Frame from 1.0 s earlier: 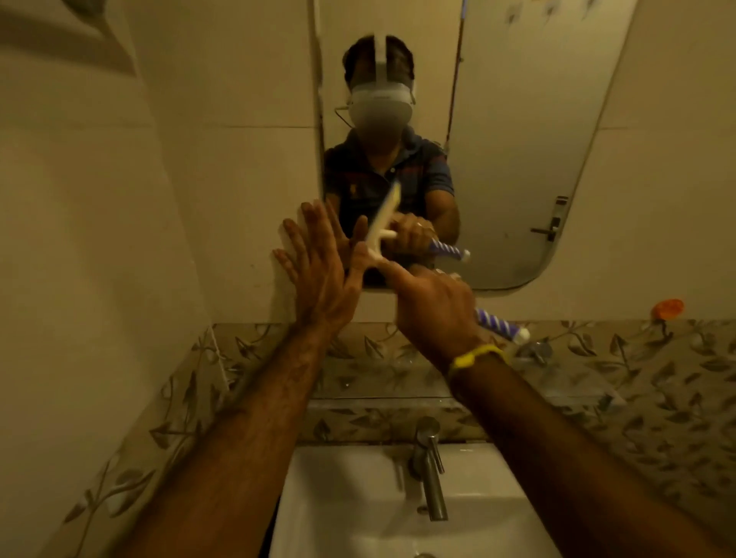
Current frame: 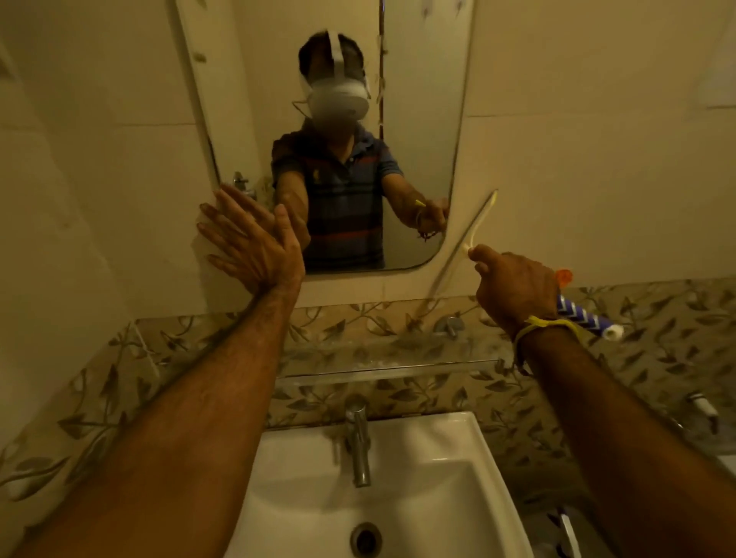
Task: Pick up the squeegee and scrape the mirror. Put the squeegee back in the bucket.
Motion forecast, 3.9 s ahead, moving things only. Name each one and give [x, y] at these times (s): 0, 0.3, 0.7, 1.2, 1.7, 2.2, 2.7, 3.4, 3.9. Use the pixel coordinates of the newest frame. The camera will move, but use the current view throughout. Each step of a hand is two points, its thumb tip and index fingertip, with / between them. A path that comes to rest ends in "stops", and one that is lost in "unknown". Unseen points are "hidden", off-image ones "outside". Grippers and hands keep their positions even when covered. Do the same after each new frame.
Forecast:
white squeegee with blue striped handle: [495, 262] [443, 210] outside [310, 111] [349, 45] [369, 32] [327, 263] [399, 355] [625, 430]
left hand: [279, 204]/[222, 202] [286, 177]/[231, 153] [177, 36]/outside [208, 63]/[145, 24] [247, 67]/[190, 12] [252, 68]/[199, 17] [259, 216]/[234, 168] [342, 380]/[326, 338] [507, 491]/[498, 451]
right hand: [480, 267]/[472, 248] [450, 232]/[445, 199] outside [319, 147]/[317, 115] [348, 73]/[352, 48] [367, 51]/[381, 15] [318, 286]/[327, 263] [393, 372]/[404, 347] [620, 440]/[625, 436]

